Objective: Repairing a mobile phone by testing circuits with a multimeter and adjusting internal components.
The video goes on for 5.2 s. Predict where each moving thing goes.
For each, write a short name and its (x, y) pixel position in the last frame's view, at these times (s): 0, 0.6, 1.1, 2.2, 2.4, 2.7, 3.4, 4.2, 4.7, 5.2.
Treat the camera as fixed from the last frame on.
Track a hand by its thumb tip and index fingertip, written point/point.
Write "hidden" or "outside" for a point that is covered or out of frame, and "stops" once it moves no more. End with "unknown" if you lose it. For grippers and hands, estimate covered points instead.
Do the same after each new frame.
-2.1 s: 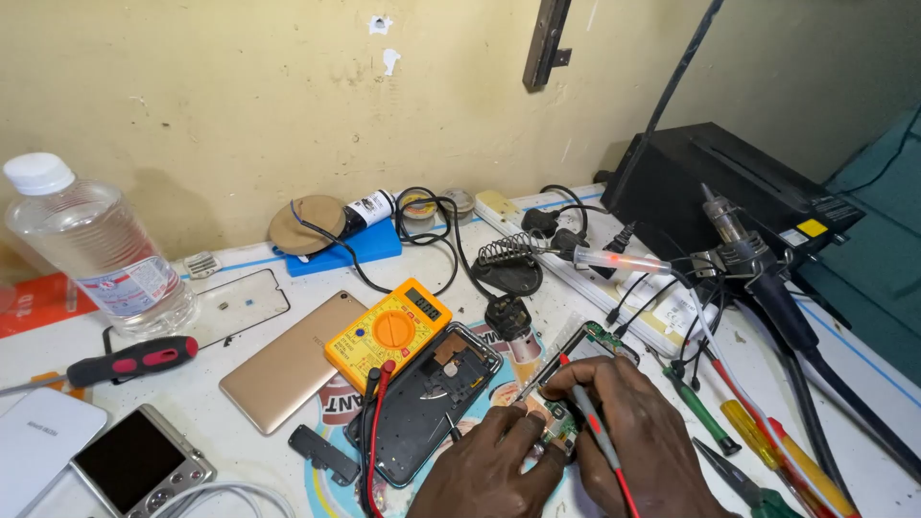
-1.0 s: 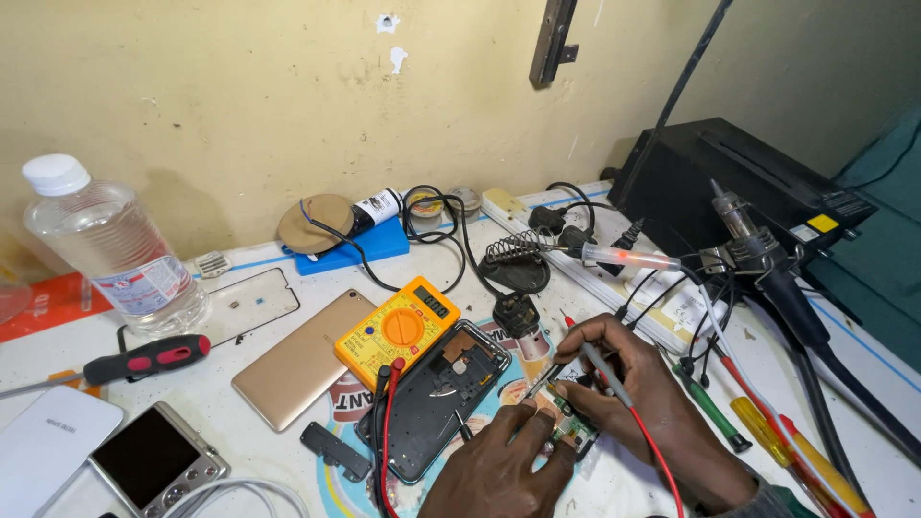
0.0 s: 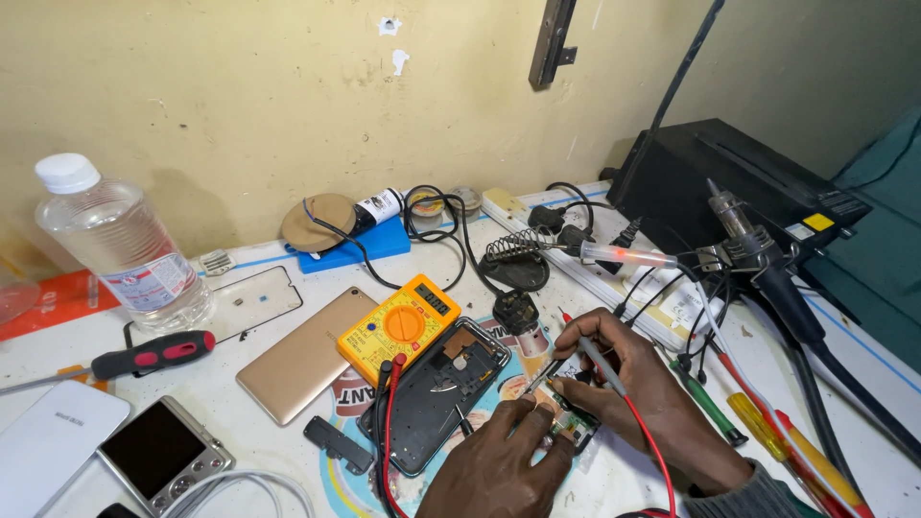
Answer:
grey multimeter probe with red tip and lead: (600, 363) (587, 355) (622, 417) (676, 403) (660, 419) (658, 410) (654, 415) (654, 412) (677, 411) (678, 408)
grey multimeter probe with black tip and lead: (465, 424) (465, 424) (465, 424) (465, 424) (465, 424) hidden hidden hidden hidden (500, 513)
left hand: (568, 466)/(566, 433) (564, 467)/(567, 437) (566, 464)/(564, 436) (563, 468)/(565, 435) (565, 461)/(565, 427) (557, 454)/(561, 425) (516, 435)/(548, 410) (527, 435)/(542, 415) (546, 445)/(561, 415) (493, 514)/(484, 486)
right hand: (556, 380)/(560, 348) (550, 381)/(550, 351) (580, 386)/(562, 387) (624, 395)/(628, 375) (605, 418)/(613, 393) (623, 416)/(614, 382) (610, 407)/(608, 391) (609, 400)/(605, 385) (633, 389)/(628, 376) (637, 388)/(623, 369)

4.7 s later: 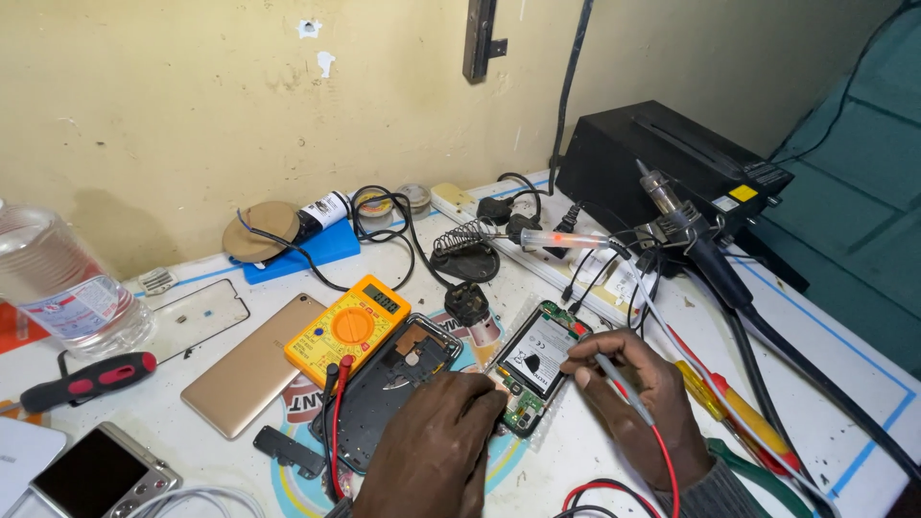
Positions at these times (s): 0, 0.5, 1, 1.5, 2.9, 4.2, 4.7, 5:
grey multimeter probe with red tip and lead: (619, 383) (619, 380) (642, 363) (627, 388) (616, 386) (616, 387) (616, 387) (621, 415)
grey multimeter probe with black tip and lead: hidden (457, 497) (507, 483) (489, 403) (482, 415) (484, 416) (485, 417) (469, 420)
left hand: (496, 427)/(509, 397) (449, 498)/(439, 473) (516, 443)/(508, 434) (519, 392)/(520, 385) (520, 402)/(525, 388) (525, 402)/(530, 391) (524, 402)/(530, 394) (510, 388)/(512, 357)
right hand: (577, 365)/(574, 354) (581, 364)/(569, 348) (614, 351)/(578, 333) (587, 385)/(580, 385) (576, 379)/(569, 386) (575, 383)/(569, 388) (574, 381)/(569, 389) (575, 402)/(583, 400)

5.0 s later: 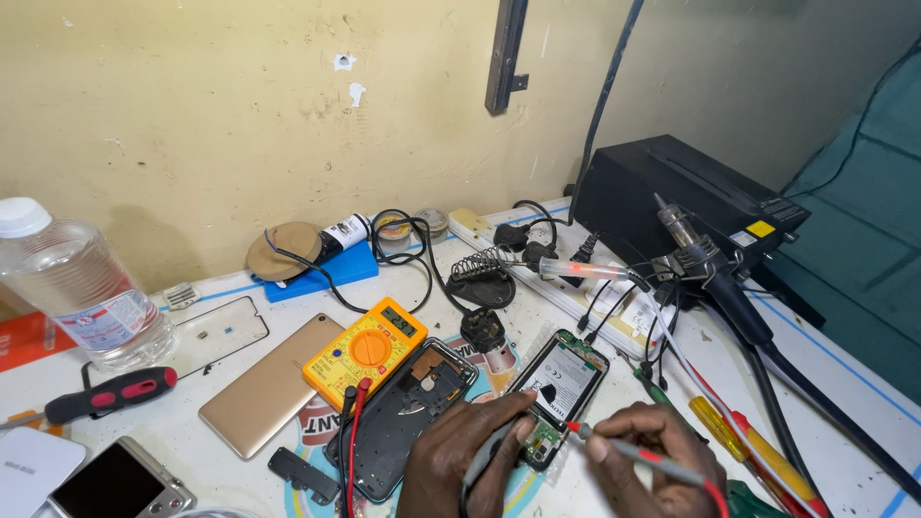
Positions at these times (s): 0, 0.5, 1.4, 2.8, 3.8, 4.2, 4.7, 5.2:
grey multimeter probe with red tip and lead: (640, 455) (585, 493) (637, 447) (632, 439) (631, 436) (627, 434) stops
grey multimeter probe with black tip and lead: (486, 455) (515, 493) (477, 435) (488, 449) (492, 454) (499, 451) stops
left hand: (530, 423)/(531, 391) (556, 467)/(578, 416) (512, 425)/(523, 418) (519, 442)/(526, 423) stops
right hand: (594, 439)/(601, 437) (558, 493)/(560, 449) (586, 425)/(593, 424) (578, 428)/(576, 431) (575, 423)/(573, 430) (576, 426)/(574, 427) (576, 423)/(576, 425) (582, 421)/(576, 424)

